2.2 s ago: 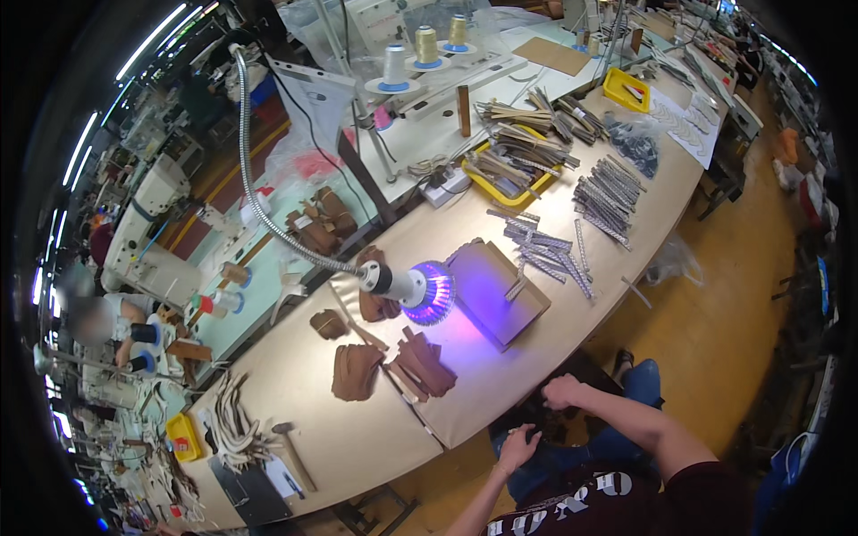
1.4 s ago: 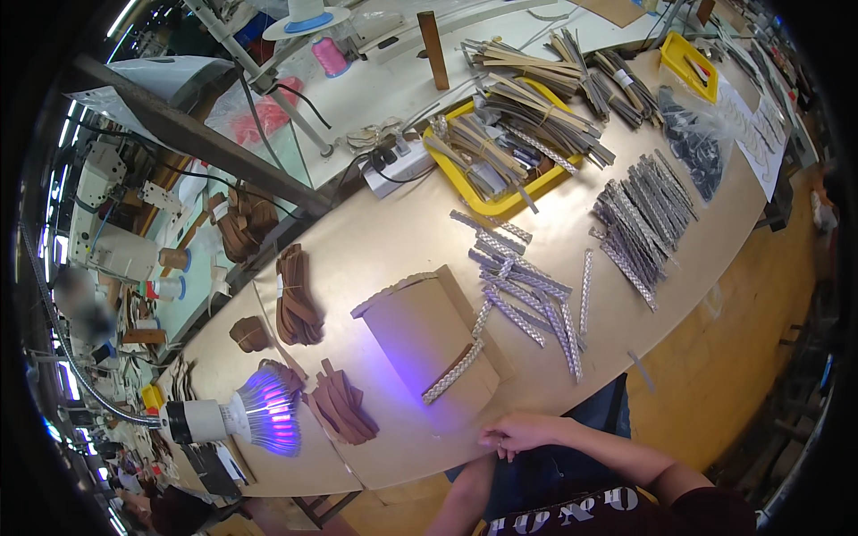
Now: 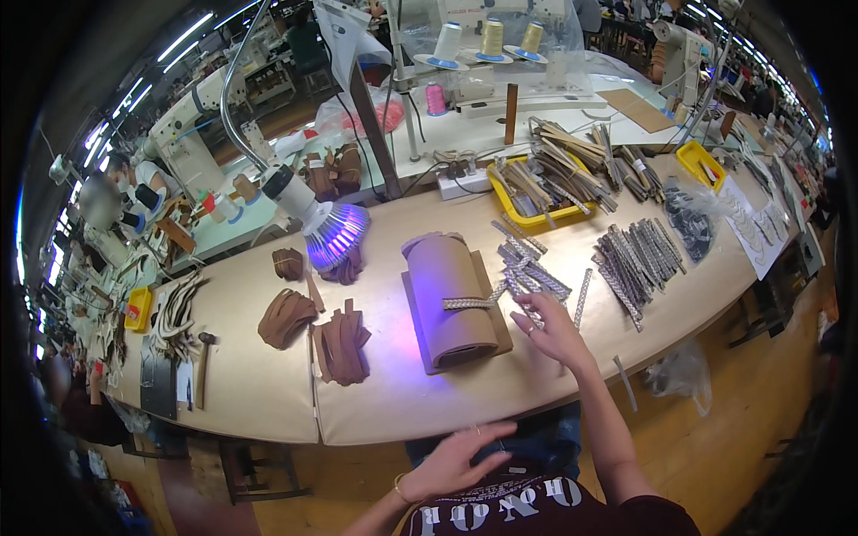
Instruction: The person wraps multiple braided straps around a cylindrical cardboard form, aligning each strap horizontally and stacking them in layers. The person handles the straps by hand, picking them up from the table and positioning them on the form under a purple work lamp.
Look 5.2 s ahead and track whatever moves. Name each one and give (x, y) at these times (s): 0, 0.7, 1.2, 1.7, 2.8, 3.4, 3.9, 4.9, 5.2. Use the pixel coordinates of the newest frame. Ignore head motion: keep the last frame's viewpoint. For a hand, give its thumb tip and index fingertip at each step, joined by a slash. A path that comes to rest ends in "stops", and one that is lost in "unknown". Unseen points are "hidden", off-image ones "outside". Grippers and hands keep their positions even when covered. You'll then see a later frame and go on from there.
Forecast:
silver braided strap: (468, 304) (457, 304) (444, 302) (447, 303) (444, 297) (452, 289) (459, 282) (461, 298) (457, 298)
left hand: (505, 461)/(511, 425) (480, 359)/(454, 314) (490, 360)/(460, 314) (503, 350)/(476, 313) (487, 347)/(455, 307) (489, 338)/(449, 301) (490, 353)/(443, 312) (492, 362)/(441, 313) (490, 365)/(445, 310)
right hand: (514, 317)/(517, 302) (485, 317)/(495, 312) (479, 304)/(492, 308) (482, 302)/(493, 314) (469, 284)/(479, 286) (422, 293)/(424, 287) (455, 281)/(457, 274) (467, 295)/(468, 289) (464, 297)/(466, 291)

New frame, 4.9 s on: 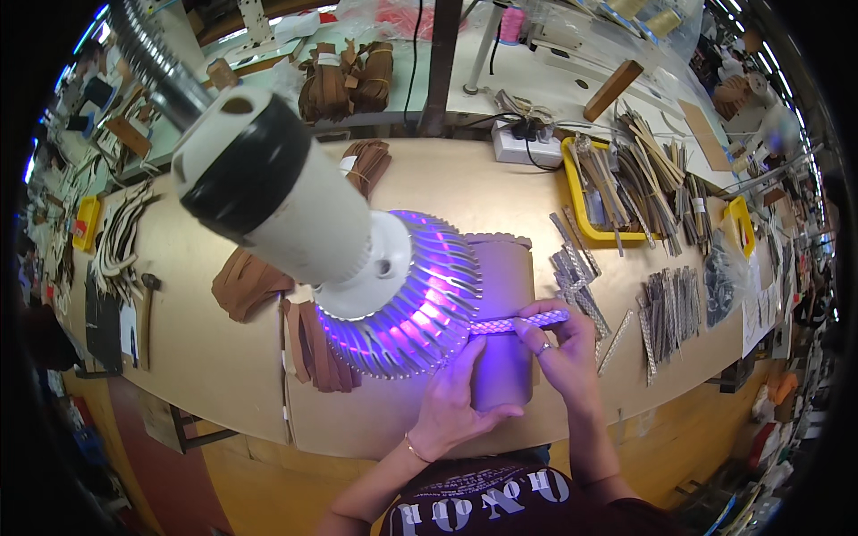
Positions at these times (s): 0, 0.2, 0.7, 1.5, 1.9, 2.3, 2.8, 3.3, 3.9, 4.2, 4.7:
silver braided strap: (511, 324) (515, 321) (532, 315) (532, 315) (529, 314) (521, 316) (509, 305) (504, 261) (512, 266) stops
left hand: (524, 409)/(478, 334) (522, 412)/(485, 333) (514, 403)/(478, 331) (509, 401)/(466, 332) (509, 405)/(466, 334) (516, 408)/(467, 333) (510, 393)/(463, 321) (530, 336)/(486, 258) (342, 298)/(323, 289) (323, 315)/(312, 317) (306, 332)/(307, 334)
right hand: (519, 322)/(520, 312) (513, 322)/(516, 312) (527, 311)/(524, 304) (514, 311)/(521, 299) (514, 311)/(532, 302) (506, 312)/(517, 307) (534, 290)/(528, 295) (536, 248)/(535, 252) (604, 290)/(601, 294) (607, 308)/(604, 312) (423, 393)/(411, 372)

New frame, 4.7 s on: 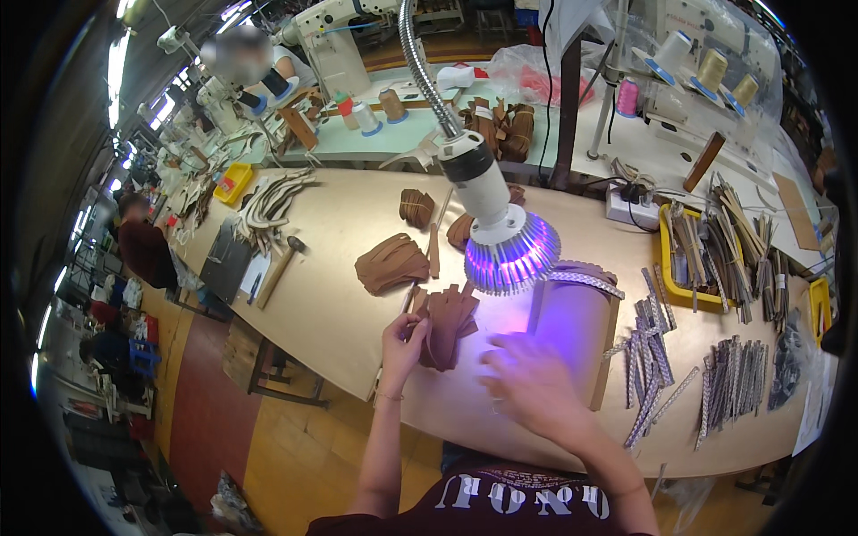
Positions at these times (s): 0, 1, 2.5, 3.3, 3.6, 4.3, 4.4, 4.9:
brown strip: (420, 318) (584, 347) (574, 349) stops
pile of brown strips: (446, 326) (446, 326) (436, 325) (458, 341) stops
left hand: (421, 321)/(422, 323) (557, 363)/(558, 342) (518, 328)/(478, 296) (503, 393)/(484, 359) (454, 353)/(450, 347) (451, 330)/(450, 322) (451, 332)/(453, 323) (461, 336)/(462, 326)
right hand: (500, 384)/(497, 364) (607, 337)/(603, 338) (601, 343)/(613, 330) (615, 350)/(621, 342) (625, 340)/(630, 337) (485, 368)/(491, 349) (483, 359)/(485, 333) (488, 350)/(490, 343)

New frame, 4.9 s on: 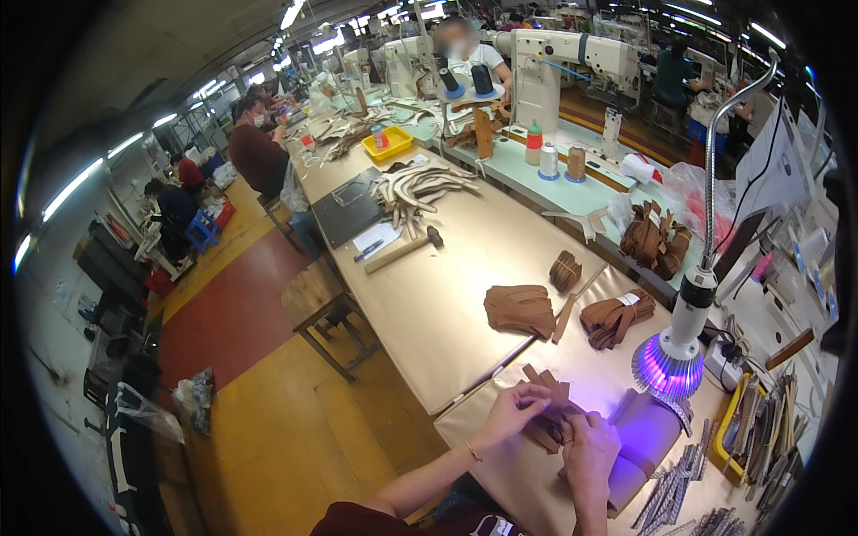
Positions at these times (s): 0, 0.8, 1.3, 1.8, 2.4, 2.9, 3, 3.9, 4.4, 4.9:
brown strip: (556, 406) (608, 499) (646, 444) stops
left hand: (546, 402)/(549, 393) (591, 498)/(601, 488) (630, 430)/(627, 429) (587, 411)/(586, 398) (552, 395)/(545, 379) (585, 413)/(582, 394) (585, 412)/(583, 395) (592, 463)/(593, 462) (590, 444)/(596, 436) (592, 476)/(598, 469)
right hand: (568, 427)/(573, 422) (592, 506)/(609, 483) (663, 455)/(686, 437) (673, 455)/(689, 447) (519, 370)/(524, 350) (528, 372)/(535, 360) (536, 394)/(541, 383) (633, 500)/(642, 489) (639, 493)/(654, 485) (613, 503)/(627, 500)

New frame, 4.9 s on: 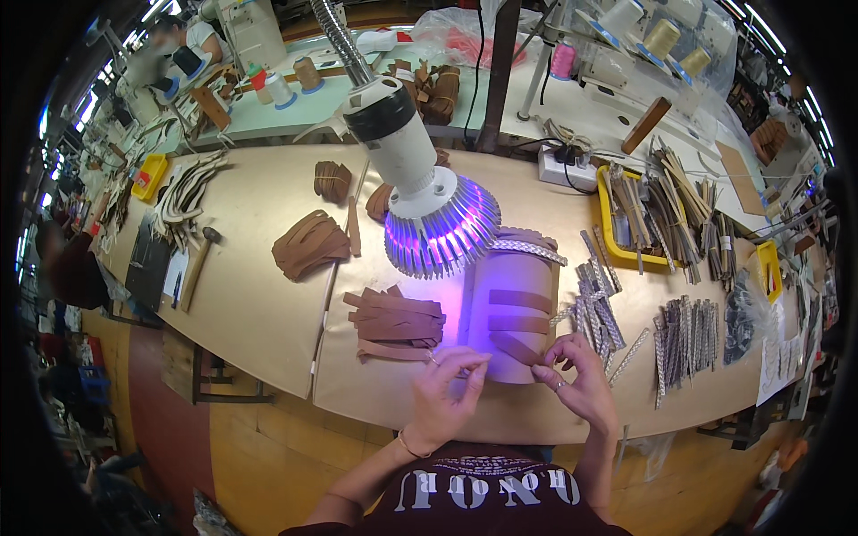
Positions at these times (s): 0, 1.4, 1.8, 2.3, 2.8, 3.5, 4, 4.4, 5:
brown strip: (517, 350) (490, 403) (509, 382) (507, 354) stops
left hand: (482, 367)/(482, 356) (455, 394)/(451, 387) (467, 377)/(469, 378) (469, 355)/(467, 355) (478, 333)/(473, 328) (484, 329)/(472, 316) outside outside (423, 347)/(421, 333)
right hand: (534, 373)/(548, 361) (534, 413)/(531, 406) (543, 384)/(544, 370) (537, 354)/(546, 331) (542, 329)/(543, 325) (559, 333)/(570, 325) (515, 354)/(528, 342) (500, 353)/(514, 339) (433, 414)/(446, 401)

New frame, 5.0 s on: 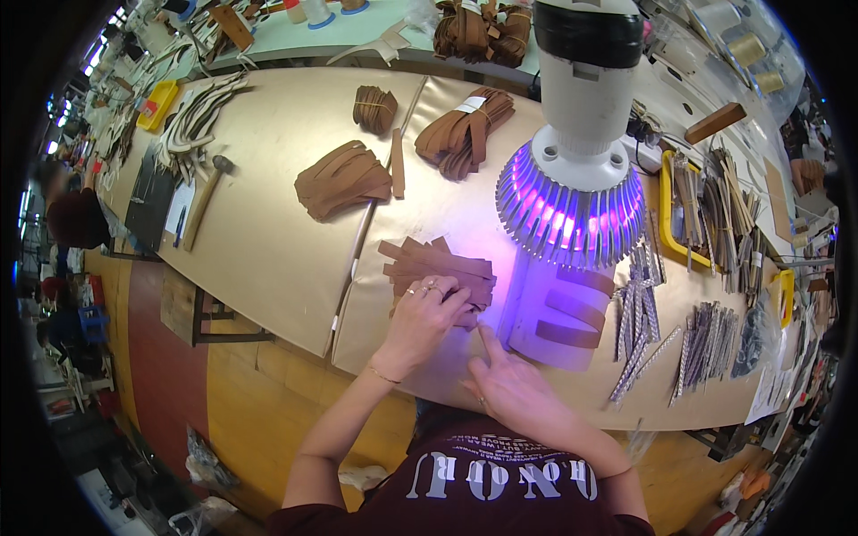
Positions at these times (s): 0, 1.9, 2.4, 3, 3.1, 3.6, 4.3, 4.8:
brown strip: (574, 310) (574, 310) (574, 310) (574, 310) (574, 310) (574, 310) (564, 310) (542, 307)
left hand: (462, 310)/(463, 294) (536, 253)/(527, 236) (542, 276)/(542, 273) (550, 274)/(547, 270) (550, 274)/(547, 270) (521, 278)/(512, 273) (542, 317)/(547, 303) (530, 364)/(550, 358)
right hand: (468, 386)/(482, 373) (610, 268)/(618, 262) (616, 299)/(621, 297) (611, 306)/(617, 300) (609, 306)/(616, 301) (615, 311)/(621, 306) (592, 314)/(610, 307) (655, 339)/(660, 339)

